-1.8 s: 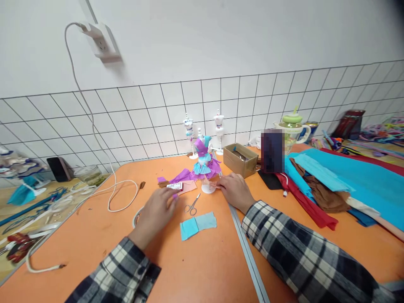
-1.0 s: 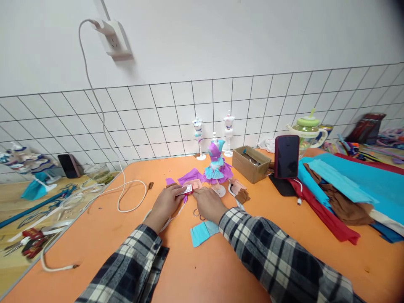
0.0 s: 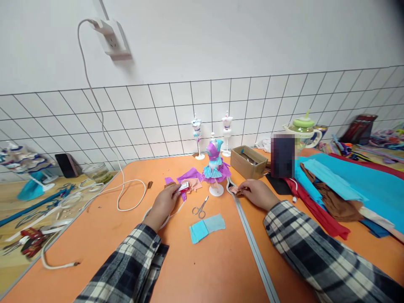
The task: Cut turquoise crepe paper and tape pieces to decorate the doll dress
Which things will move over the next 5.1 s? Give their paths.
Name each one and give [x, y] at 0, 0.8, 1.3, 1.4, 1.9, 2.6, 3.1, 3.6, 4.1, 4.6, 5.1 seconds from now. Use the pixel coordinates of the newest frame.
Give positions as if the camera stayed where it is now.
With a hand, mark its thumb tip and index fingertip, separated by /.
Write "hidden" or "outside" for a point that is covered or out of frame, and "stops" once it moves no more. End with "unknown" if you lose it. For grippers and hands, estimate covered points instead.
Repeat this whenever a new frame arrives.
turquoise crepe paper strip: [207, 228] [207, 228] [208, 226] [212, 222] [188, 207] [194, 207] [196, 209] [197, 211] [201, 212] [210, 220] [211, 230]
small metal scissors: [200, 208] [200, 208] [200, 208] [200, 208] [208, 213] [231, 220] [228, 224] [235, 224] [237, 215] [238, 244] [243, 252]
left hand: [180, 192]/[184, 186] [180, 195]/[186, 194] [206, 211]/[204, 204] [217, 224]/[211, 208] [190, 201]/[193, 202] [192, 198]/[196, 200] [196, 203]/[197, 200] [197, 205]/[199, 201] [204, 210]/[202, 203] [213, 222]/[212, 208] [213, 232]/[214, 209]
right hand: [241, 191]/[236, 193] [197, 200]/[190, 192] [222, 217]/[220, 213] [221, 215]/[219, 215] [204, 234]/[197, 218] [236, 216]/[229, 215] [235, 220]/[229, 219] [238, 218]/[231, 218] [230, 223]/[226, 222] [222, 254]/[225, 246] [229, 265]/[223, 258]

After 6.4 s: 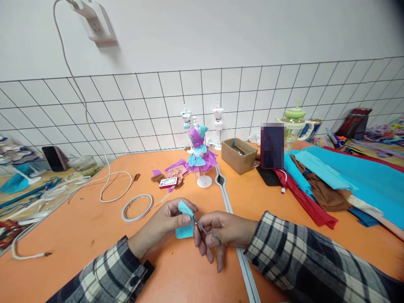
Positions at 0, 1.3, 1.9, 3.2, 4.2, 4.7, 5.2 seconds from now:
left hand: [190, 220]/[194, 211] [191, 222]/[192, 228] [188, 217]/[189, 219] [193, 220]/[190, 227] [189, 211]/[193, 208] [191, 217]/[192, 218] [193, 220]/[190, 227]

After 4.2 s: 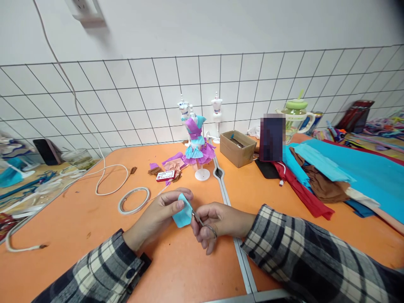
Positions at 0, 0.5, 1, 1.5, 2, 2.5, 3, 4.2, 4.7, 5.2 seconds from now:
turquoise crepe paper strip: [183, 213] [183, 216] [184, 218] [184, 224] [183, 226] [184, 228] [185, 228] [191, 230] [193, 227] [186, 213]
small metal scissors: [199, 221] [201, 223] [201, 224] [201, 226] [201, 227] [200, 227] [200, 225] [201, 225] [199, 211] [201, 207]
left hand: [185, 204]/[190, 201] [187, 209]/[189, 211] [189, 213]/[187, 219] [190, 216]/[189, 222] [192, 218]/[191, 222] [193, 221]/[192, 225] [194, 222]/[192, 226] [192, 218]/[191, 223] [192, 206]/[193, 214] [181, 192]/[183, 191]
right hand: [202, 240]/[196, 233] [203, 240]/[197, 235] [202, 244]/[195, 238] [202, 245]/[194, 241] [203, 244]/[193, 242] [202, 245]/[193, 242] [203, 243]/[192, 242] [203, 244]/[194, 242] [202, 222]/[195, 225] [200, 221]/[201, 221]

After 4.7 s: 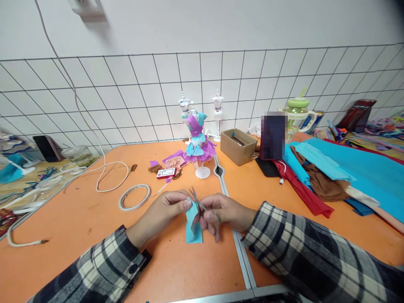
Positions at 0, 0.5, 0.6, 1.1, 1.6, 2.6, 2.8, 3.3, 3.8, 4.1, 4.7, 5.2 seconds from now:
turquoise crepe paper strip: [193, 224] [187, 210] [184, 206] [192, 211] [200, 211] [198, 211] [197, 210] [187, 199] stops
small metal scissors: [199, 208] [201, 204] [201, 201] [204, 198] [210, 194] [210, 195] [214, 187] [215, 187] [210, 193] [214, 188] [203, 218] [203, 218]
small turquoise paper petal: hidden [180, 185] [176, 183] [186, 189] [175, 187] [153, 184] stops
left hand: [192, 203]/[193, 211] [182, 189]/[183, 188] [179, 187]/[180, 185] [188, 194]/[190, 188] [161, 182]/[163, 180] [191, 201]/[195, 186] [198, 204]/[199, 190] [190, 197]/[189, 200] [193, 208]/[196, 204] [192, 199]/[188, 205] [191, 199]/[186, 205] [191, 199]/[185, 207]
right hand: [202, 219]/[196, 222] [200, 218]/[201, 218] [202, 215]/[203, 216] [196, 208]/[203, 201] [206, 203]/[209, 200] [201, 201]/[209, 196] [200, 198]/[210, 193] [202, 191]/[212, 190] [197, 201]/[205, 196] [200, 194]/[210, 191] [192, 231]/[193, 229] [193, 233]/[194, 234]

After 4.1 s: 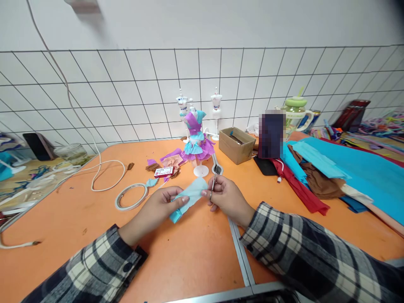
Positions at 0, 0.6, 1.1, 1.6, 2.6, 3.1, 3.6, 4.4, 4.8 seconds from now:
turquoise crepe paper strip: [189, 199] [185, 199] [187, 201] [189, 209] [191, 210] [182, 227] [179, 232] [183, 220] [185, 219]
small metal scissors: [213, 187] [201, 217] [202, 217] [202, 233] stops
left hand: [190, 197]/[186, 204] [190, 198]/[184, 204] [189, 198]/[183, 206] [170, 220]/[177, 175] [183, 216]/[194, 188] [189, 216]/[191, 207] [184, 223]/[196, 207] [190, 216]/[193, 214] [188, 216]/[193, 210]
right hand: [198, 193]/[209, 190] [191, 230]/[191, 228] [191, 232]/[192, 233] [204, 263]/[183, 269] [201, 262]/[179, 261] [205, 264]/[177, 263] [204, 263]/[176, 261] [204, 259]/[175, 254] [203, 261]/[176, 255]

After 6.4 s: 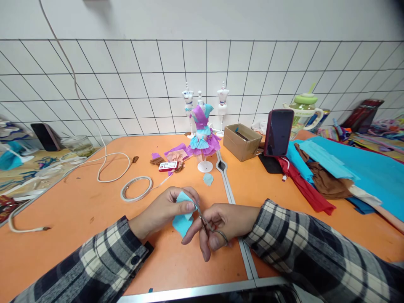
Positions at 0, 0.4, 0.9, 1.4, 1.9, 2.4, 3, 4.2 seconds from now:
turquoise crepe paper strip: [184, 216] [184, 217] [184, 221] [186, 217] [186, 220] [186, 222] [188, 216] [188, 228]
left hand: [195, 208]/[194, 213] [197, 211]/[197, 215] [197, 219]/[198, 219] [195, 211]/[204, 198] [199, 213]/[199, 216] [199, 216]/[198, 219] [197, 205]/[198, 207] [200, 222]/[201, 222]
right hand: [210, 251]/[181, 246] [210, 247]/[183, 247] [214, 250]/[186, 253] [206, 244]/[186, 244] [210, 249]/[185, 245] [208, 251]/[185, 248] [204, 245]/[184, 240] [207, 252]/[188, 249]

